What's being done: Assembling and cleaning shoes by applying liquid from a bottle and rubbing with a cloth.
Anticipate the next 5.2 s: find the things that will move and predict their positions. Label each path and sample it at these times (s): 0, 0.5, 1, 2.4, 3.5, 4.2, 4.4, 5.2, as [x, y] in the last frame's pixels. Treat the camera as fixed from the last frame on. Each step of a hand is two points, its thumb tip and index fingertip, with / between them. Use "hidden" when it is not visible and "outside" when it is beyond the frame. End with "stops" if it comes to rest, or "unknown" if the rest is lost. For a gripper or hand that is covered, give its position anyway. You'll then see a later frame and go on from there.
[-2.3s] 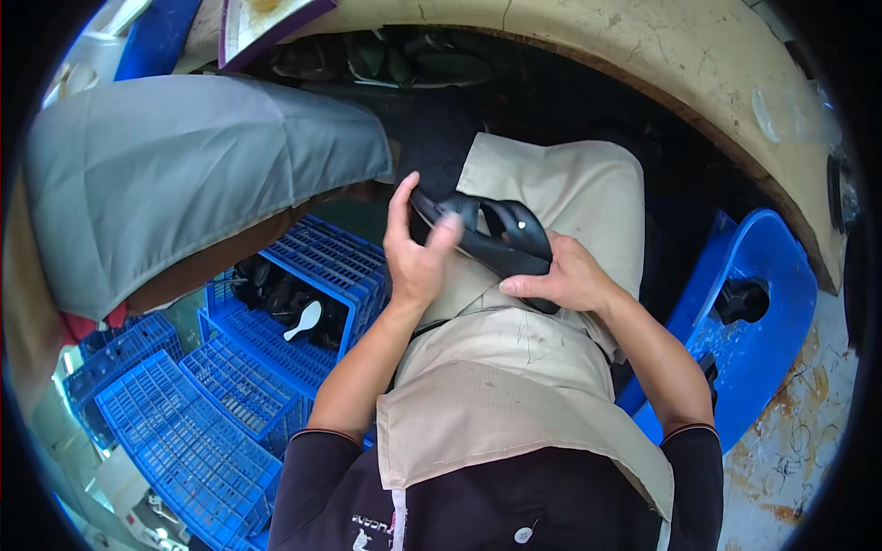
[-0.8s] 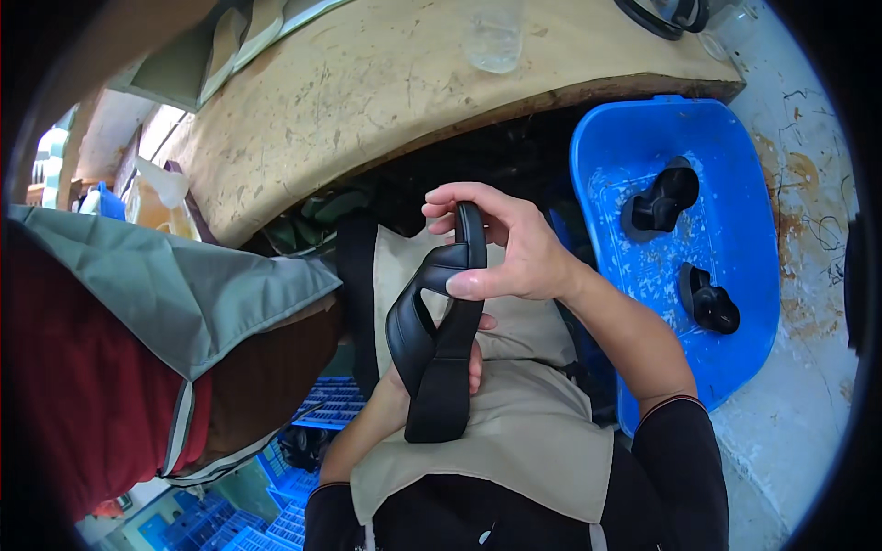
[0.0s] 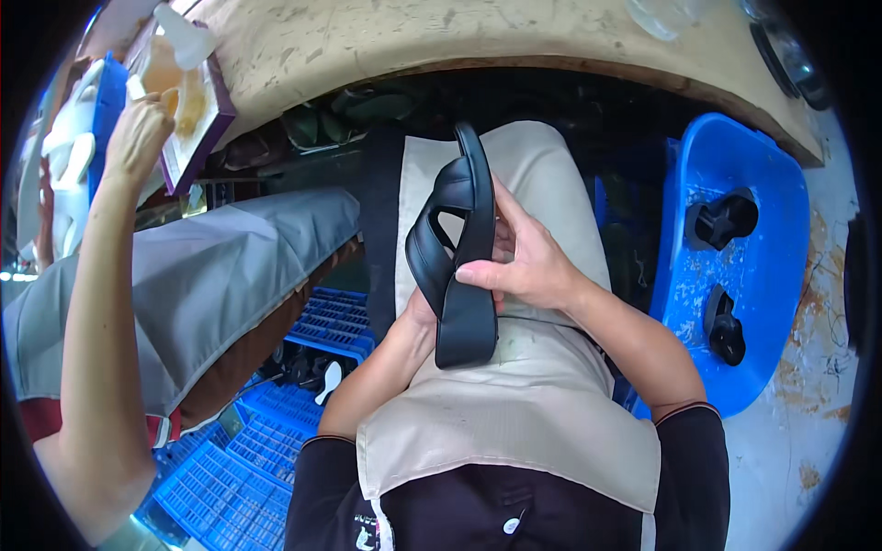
black cross-strap wedge sandal: [458, 251] [421, 253] [371, 352] hidden hidden hidden hidden hidden
black sandal upper with grey-lined wrap: [725, 219] [725, 219] [725, 219] [692, 300] [366, 223] [435, 192] [460, 207] [438, 222]
white wedge sole: hidden hidden hidden hidden hidden [605, 250] [540, 225] [457, 242]
left hand: [462, 267]/[496, 253] [437, 257]/[456, 244] [358, 361]/[370, 350] [785, 407]/[839, 208] [220, 207]/[239, 171] [292, 160]/[322, 124] [359, 166]/[398, 151] [354, 192]/[399, 182]
right hand: [464, 278]/[478, 190] [415, 310]/[427, 213] [382, 349]/[366, 289] [762, 341]/[754, 216] unknown

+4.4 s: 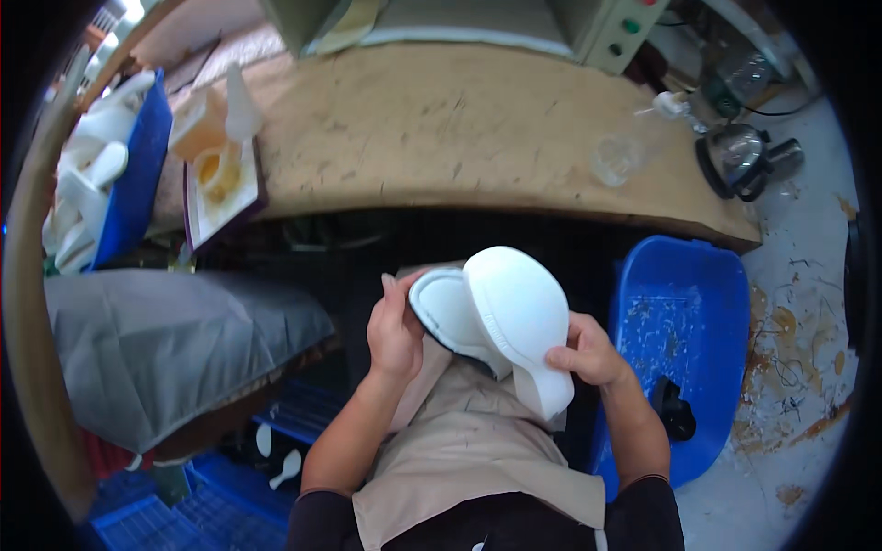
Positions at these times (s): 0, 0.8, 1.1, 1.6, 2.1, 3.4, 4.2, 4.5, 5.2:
black sandal upper with grey-lined wrap: [452, 317] [419, 326] [468, 301] [493, 342] [489, 323] [455, 310] [444, 323] [444, 324] [447, 341]
white wedge sole: [524, 325] [465, 338] [476, 337] [474, 374] [515, 362] [493, 308] [468, 312] [473, 307] [478, 316]
left hand: [403, 278]/[427, 272] [396, 296]/[424, 293] [411, 303]/[440, 303] [458, 377]/[473, 338] [419, 338]/[446, 299] [431, 261]/[452, 260] [427, 263]/[448, 265] [431, 259]/[454, 261] [437, 272]/[454, 276]
right hand: [552, 358]/[532, 324] [488, 347]/[484, 334] [498, 355]/[496, 338] [494, 394]/[513, 380] [546, 378]/[514, 370] [502, 340]/[489, 310] [481, 333]/[473, 307] [483, 336]/[477, 308] [487, 352]/[475, 310]

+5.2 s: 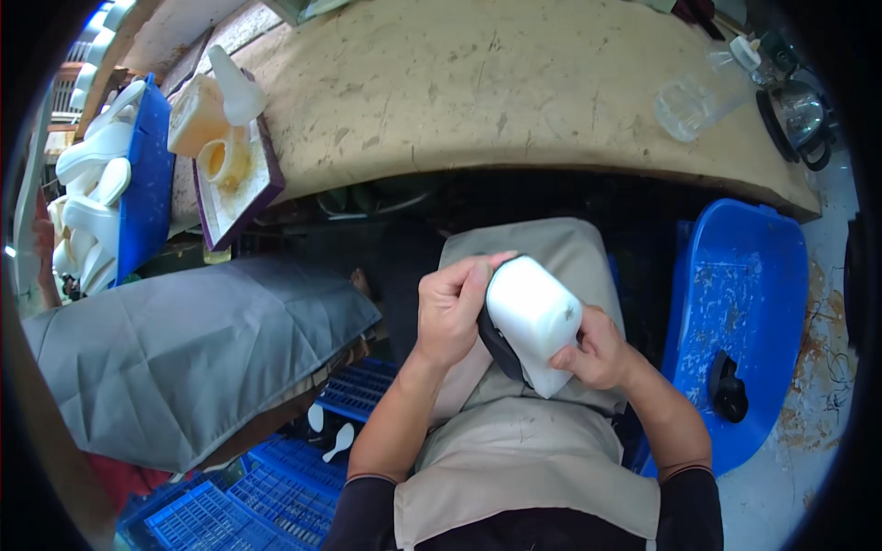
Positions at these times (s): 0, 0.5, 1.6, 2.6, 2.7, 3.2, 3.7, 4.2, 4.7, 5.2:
black sandal upper with grey-lined wrap: [496, 337] [468, 297] [477, 305] [511, 311] [512, 314] [506, 307] [488, 313] [485, 312] [476, 310] [481, 294]
white wedge sole: [535, 320] [514, 299] [520, 301] [472, 305] [473, 310] [466, 305] [452, 308] [450, 307] [426, 261] [465, 200]
left hand: [483, 260]/[504, 262] [466, 299]/[490, 306] [482, 368]/[484, 307] [472, 291]/[471, 280] [473, 292]/[475, 281] [466, 290]/[463, 286] [452, 297]/[451, 295] [449, 291]/[450, 289] [418, 288]/[454, 250] [477, 279]/[445, 223]
right hand: [544, 361]/[530, 301] [516, 332]/[507, 281] [500, 350]/[506, 283] [523, 278]/[512, 267] [525, 282]/[513, 269] [501, 319]/[498, 301] [486, 367]/[486, 332] [473, 355]/[475, 332] [491, 264]/[494, 219] [514, 282]/[508, 230]

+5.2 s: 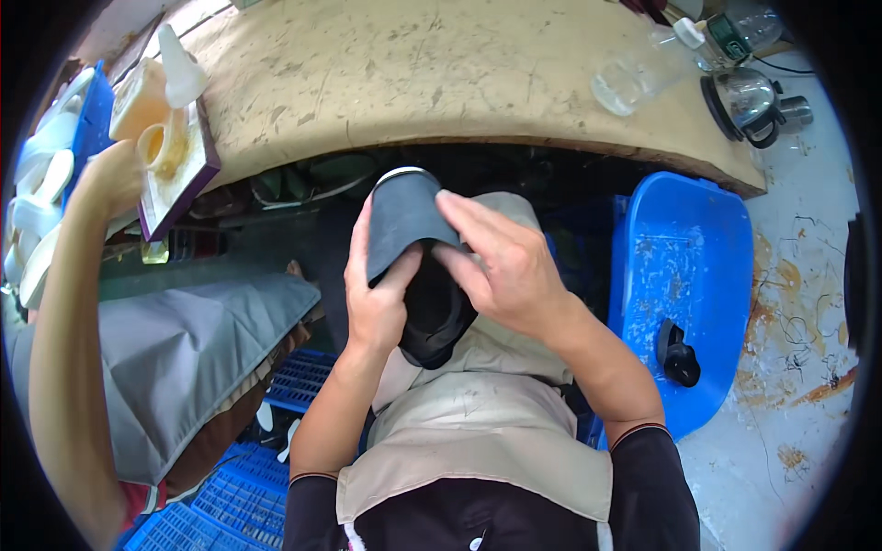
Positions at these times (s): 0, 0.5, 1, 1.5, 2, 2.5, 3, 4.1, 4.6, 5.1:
black sandal upper with grey-lined wrap: [420, 269] [409, 293] [417, 300] [391, 302] [377, 290] [383, 285] [389, 293] [388, 295] [432, 271] [478, 248]
white wedge sole: [401, 174] [431, 212] [431, 214] [409, 212] [385, 203] [374, 223] [381, 238] [391, 231] [456, 188] [474, 156]
clear needle-tip squeeze bottle: [644, 70] [644, 70] [642, 78] [644, 90] [548, 226] [557, 218] [554, 223] [553, 215] [654, 153] [684, 101]
left hand: [416, 255]/[382, 201] [396, 272]/[393, 234] [412, 283]/[399, 239] [386, 284]/[379, 242] [389, 289]/[362, 224] [393, 297]/[354, 228] [389, 307]/[362, 238] [405, 304]/[376, 238] [441, 277]/[423, 196] [471, 240]/[439, 176]
right hand: [454, 254]/[446, 199] [666, 60]/[693, 38] [646, 63]/[693, 51] [631, 105]/[667, 39] [575, 242]/[542, 192] [574, 245]/[526, 200] [561, 254]/[503, 214] [565, 244]/[513, 203] [654, 192]/[677, 126] [648, 205]/[699, 148]

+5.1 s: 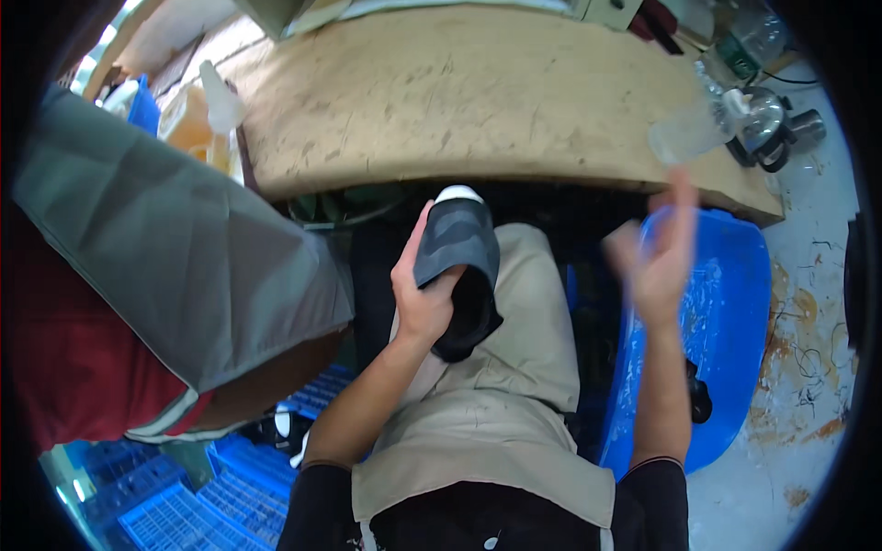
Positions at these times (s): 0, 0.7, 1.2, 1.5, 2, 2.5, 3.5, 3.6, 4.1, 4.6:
black sandal upper with grey-lined wrap: [462, 275] [412, 315] [423, 307] [435, 367] [433, 360] [419, 329] [405, 318] [410, 319] [401, 331] [395, 343]
white wedge sole: [459, 194] [398, 255] [413, 256] [434, 329] [432, 328] [423, 297] hidden hidden hidden hidden
left hand: [456, 268]/[429, 212] [393, 306]/[389, 265] [411, 295]/[404, 272] [410, 367]/[410, 353] [424, 361]/[426, 347] [404, 317]/[410, 308] [383, 315]/[386, 267] [392, 327]/[392, 276] [385, 271]/[396, 289] [372, 274]/[375, 311]
right hand: [615, 232]/[671, 169] [442, 288]/[413, 253] [438, 288]/[432, 265] [453, 359]/[451, 343] [451, 367]/[451, 353] [431, 325]/[436, 317] [390, 253]/[407, 262] [385, 248]/[401, 257] [409, 355]/[401, 266] [405, 368]/[396, 302]

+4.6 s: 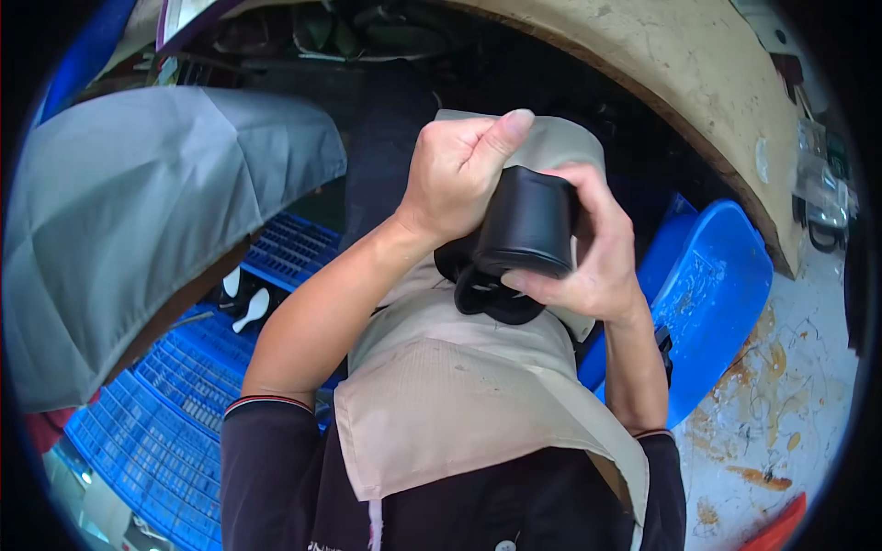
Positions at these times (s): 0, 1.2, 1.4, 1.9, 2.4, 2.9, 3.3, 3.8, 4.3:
black sandal upper with grey-lined wrap: [513, 241] [595, 292] [717, 229] [538, 236] [514, 221] [552, 240] [536, 224] [555, 232] [535, 229]
white wedge sole: hidden hidden hidden [565, 131] [544, 114] hidden hidden hidden hidden
left hand: [516, 122]/[483, 179] [627, 247]/[658, 233] unknown
right hand: [510, 282]/[536, 180] [572, 256]/[560, 183] [682, 257]/[655, 175] [539, 170]/[566, 96] [554, 141]/[558, 124] [627, 182]/[606, 178] [600, 137]/[581, 145] [576, 121]/[576, 163] [561, 140]/[553, 177]

